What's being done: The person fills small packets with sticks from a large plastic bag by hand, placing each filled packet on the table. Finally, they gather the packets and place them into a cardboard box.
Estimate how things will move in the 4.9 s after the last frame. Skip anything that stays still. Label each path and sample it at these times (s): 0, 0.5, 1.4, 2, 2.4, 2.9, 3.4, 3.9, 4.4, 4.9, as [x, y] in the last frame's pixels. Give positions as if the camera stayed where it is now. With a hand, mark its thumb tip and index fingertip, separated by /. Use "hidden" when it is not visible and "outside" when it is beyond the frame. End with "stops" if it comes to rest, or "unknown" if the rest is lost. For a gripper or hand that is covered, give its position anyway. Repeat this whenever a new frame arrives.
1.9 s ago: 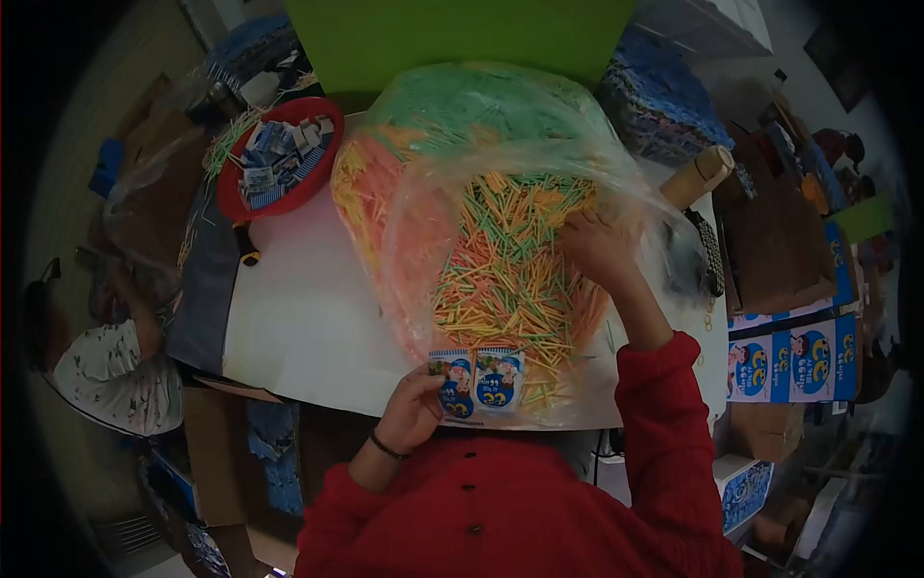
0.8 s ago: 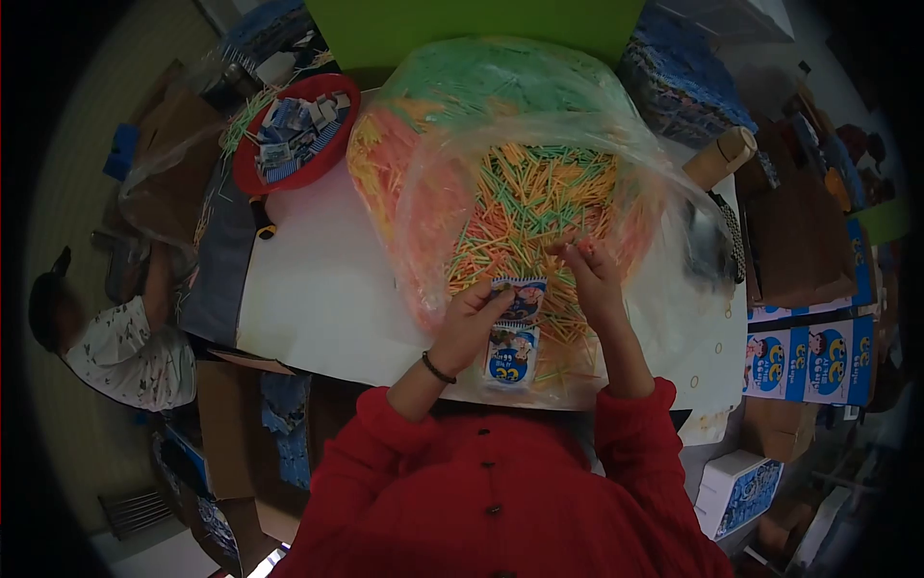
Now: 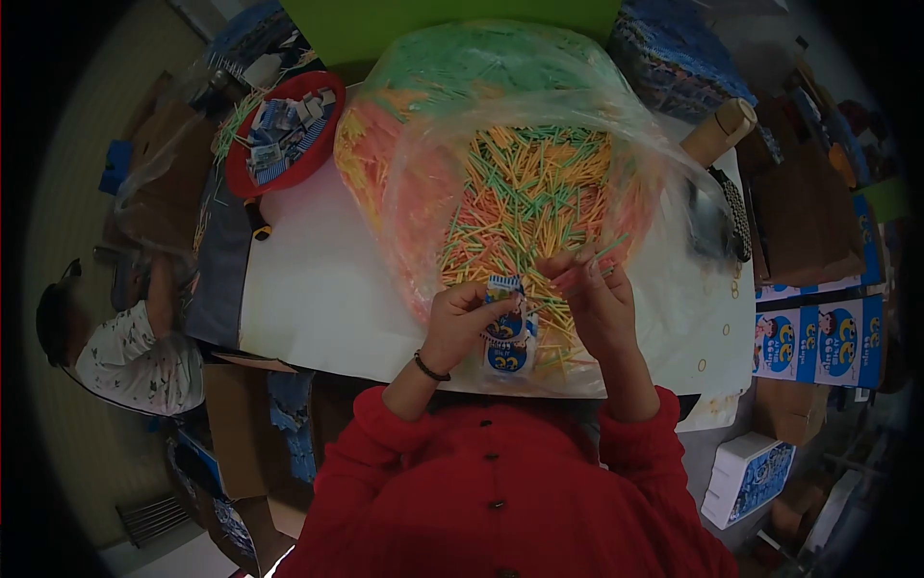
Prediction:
small blue printed packet: [504, 308] [502, 305] [511, 318] [523, 302] [519, 297] [538, 250] [392, 315] [348, 340] stops
small blue printed packet: [507, 351] [507, 351] [507, 351] [507, 351] [507, 351] [507, 351] [507, 351] [507, 351] [489, 339] [466, 309]
bunch of colored sticks: [586, 262] [562, 291] [558, 290] [557, 276] [548, 283] hidden hidden hidden hidden hidden
bunch of colored sticks: hidden hidden hidden hidden hidden hidden hidden hidden [561, 259] [562, 232]
left hand: [505, 305]/[513, 293] [495, 309]/[507, 299] [503, 331]/[514, 317] [515, 317]/[529, 307] [518, 315]/[534, 301] [523, 260]/[534, 229] [389, 304]/[375, 275] [471, 345]/[450, 340] [491, 346]/[471, 337] [462, 302]/[461, 281]
right hand: [599, 262]/[579, 257] [570, 287]/[556, 291] [570, 284]/[553, 292] [581, 254]/[557, 260] [539, 281]/[515, 273] [555, 260]/[557, 222] [599, 276]/[594, 267] [549, 296]/[558, 274] [563, 275]/[562, 266] [557, 242]/[551, 226]

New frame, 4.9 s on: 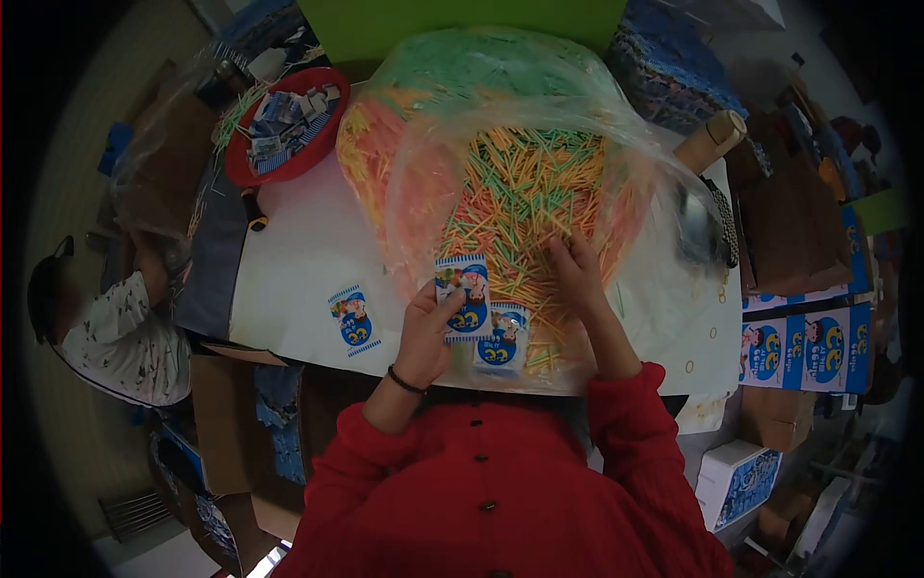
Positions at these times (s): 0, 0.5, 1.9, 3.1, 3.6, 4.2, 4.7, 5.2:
small blue printed packet: [463, 298] [477, 291] [517, 294] [389, 319] [363, 328] stops
small blue printed packet: [501, 341] [501, 341] [501, 341] [501, 341] [501, 341] [499, 337] [463, 295] [485, 308]
bunch of colored sticks: [556, 231] [546, 233] [551, 265] hidden hidden hidden hidden hidden
bunch of colored sticks: hidden hidden hidden hidden [564, 161] [563, 218] [574, 227] [573, 251]
left hand: [458, 294]/[458, 274] [478, 287]/[482, 269] [512, 310]/[522, 299] [398, 306]/[389, 294] [458, 333]/[446, 331] [495, 336]/[477, 329] [463, 280]/[465, 270] [489, 303]/[497, 296]
right hand: [551, 241]/[545, 226] [542, 233]/[537, 228] [560, 260]/[541, 262] [593, 259]/[593, 250] [565, 183]/[561, 172] [560, 218]/[552, 208] [581, 212]/[568, 208] [577, 245]/[557, 248]

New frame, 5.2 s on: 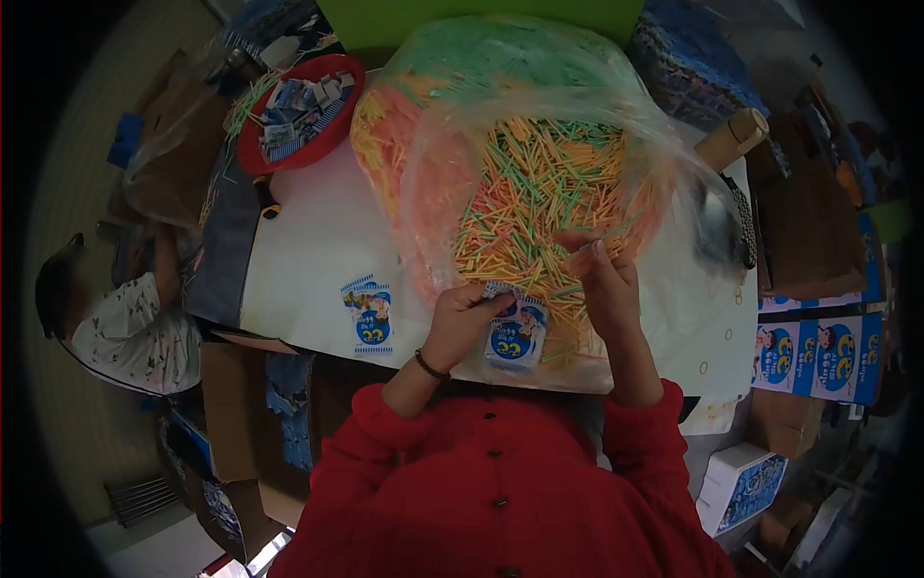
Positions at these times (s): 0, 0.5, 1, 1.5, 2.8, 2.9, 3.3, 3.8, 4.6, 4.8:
small blue printed packet: [501, 302] [515, 295] [520, 282] [366, 324] [353, 324] stops
small blue printed packet: [514, 338] [514, 338] [514, 338] [514, 338] [497, 285] [503, 282] [517, 298] [518, 296] [376, 321] [366, 312]
bunch of colored sticks: [593, 247] [539, 280] hidden hidden hidden hidden hidden hidden hidden hidden
bunch of colored sticks: hidden hidden hidden [578, 209] [581, 235] [583, 239] [576, 273] [533, 286] hidden hidden
left hand: [506, 297]/[514, 290] [519, 306]/[527, 294] [530, 289]/[534, 263] [364, 317]/[358, 301] [493, 273]/[501, 268] [494, 271]/[505, 263] [520, 314]/[525, 300] [523, 305]/[531, 279] [386, 303]/[375, 271] [404, 299]/[394, 278]
right hand: [597, 241]/[577, 243] [529, 288]/[516, 286] [591, 230]/[573, 220] [586, 237]/[568, 216] [596, 219]/[579, 211] [595, 224]/[580, 218] [577, 270]/[564, 270] [528, 294]/[524, 272] [604, 209]/[604, 203] [598, 162]/[592, 152]

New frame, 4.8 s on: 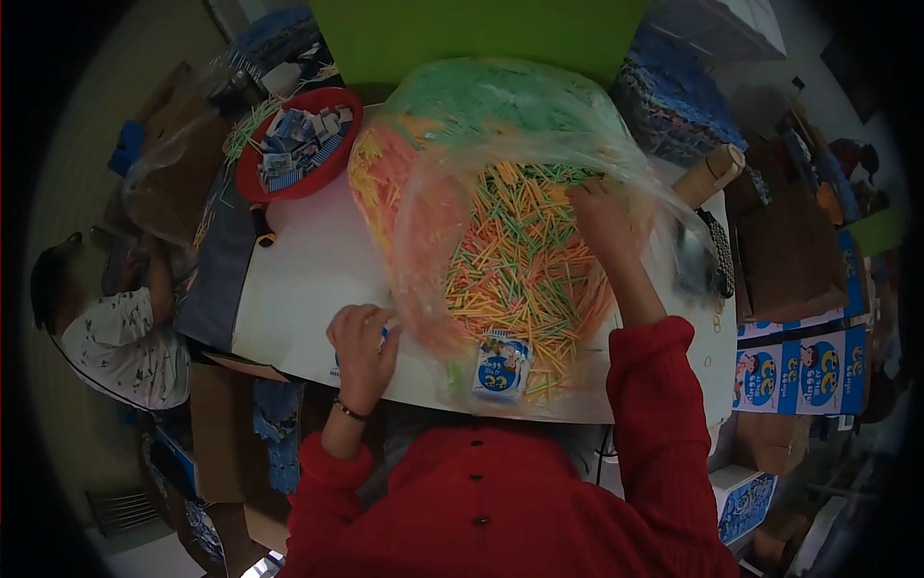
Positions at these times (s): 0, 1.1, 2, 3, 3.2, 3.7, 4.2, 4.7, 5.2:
small blue printed packet: [501, 367] [487, 329] [495, 327] [502, 332] [502, 331] [515, 330] [379, 375] [345, 337] [347, 341]
bunch of colored sticks: [582, 188] [559, 262] [532, 305] [521, 315] [512, 322] hidden hidden hidden hidden
left hand: [397, 332]/[388, 312] [484, 341]/[489, 326] [492, 338]/[500, 324] [499, 344]/[505, 315] [506, 340]/[510, 310] [512, 346]/[515, 314] [386, 382]/[385, 358] [352, 331]/[332, 317] [510, 369]/[485, 355]
right hand: [580, 203]/[575, 194] [564, 256]/[555, 248] [539, 302]/[523, 296] [509, 320]/[501, 298] [513, 327]/[495, 310] [536, 302]/[508, 296] [580, 368]/[581, 378] [602, 378]/[602, 365] [543, 317]/[558, 295]

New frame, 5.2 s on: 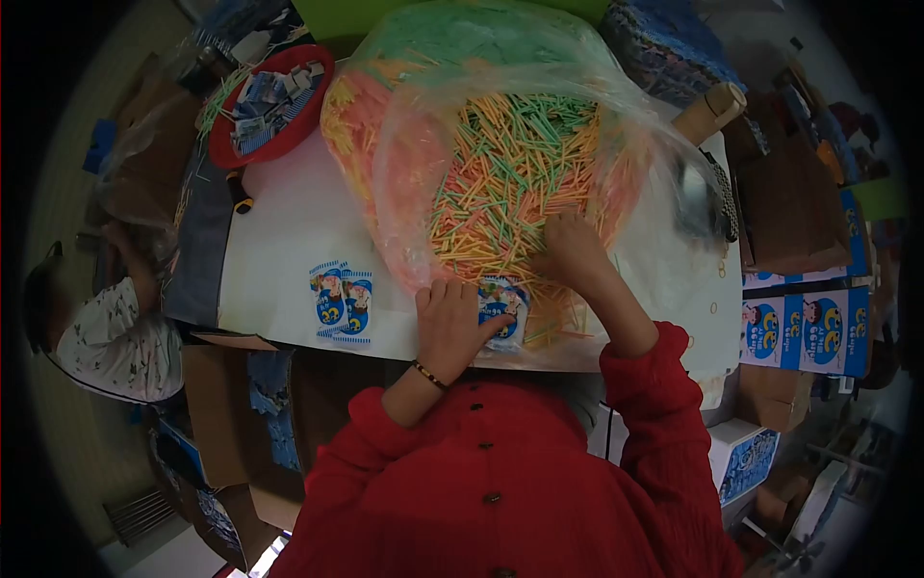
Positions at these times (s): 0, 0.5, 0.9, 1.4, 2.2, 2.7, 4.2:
small blue printed packet: [501, 314] [491, 300] [475, 271] [493, 278] [505, 286] [433, 319] [334, 304]
small blue printed packet: hidden hidden [502, 318] [502, 318] [502, 318] [502, 318] [487, 285]
bunch of colored sticks: [557, 220] [564, 216] [553, 214] [573, 225] [509, 274] hidden hidden
left hand: [505, 314]/[476, 301] [496, 297]/[480, 291] [486, 266]/[487, 249] [491, 275]/[500, 269] [501, 297]/[511, 284] [440, 318]/[437, 289] [491, 290]/[489, 276]
right hand: [537, 258]/[553, 234] [545, 228]/[546, 216] [545, 221]/[546, 210] [581, 221]/[573, 212] [511, 290]/[498, 249] [563, 211]/[555, 198] [555, 200]/[552, 189]

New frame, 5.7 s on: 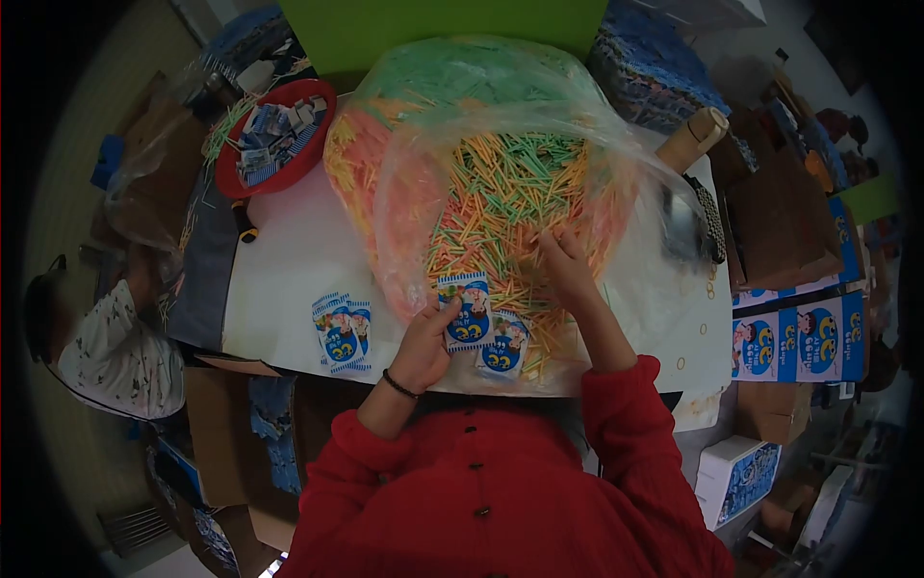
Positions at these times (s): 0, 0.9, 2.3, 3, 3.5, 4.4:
small blue printed packet: [465, 312] [494, 295] [358, 334] stops
small blue printed packet: [502, 348] [502, 348] [502, 348] [503, 342] [502, 336] [498, 305]
bunch of colored sticks: [553, 234] [533, 271] hidden hidden hidden hidden
bunch of colored sticks: hidden hidden hidden [543, 258] [546, 255] [543, 278]
left hand: [455, 299]/[467, 289] [484, 307]/[491, 298] [361, 324]/[346, 295] [506, 344]/[481, 329] [500, 323]/[486, 324] [497, 312]/[505, 301]
right hand: [535, 237]/[531, 234] [548, 254]/[531, 259] [575, 275]/[576, 266] [539, 276]/[535, 266] [539, 255]/[535, 257] [553, 266]/[537, 256]

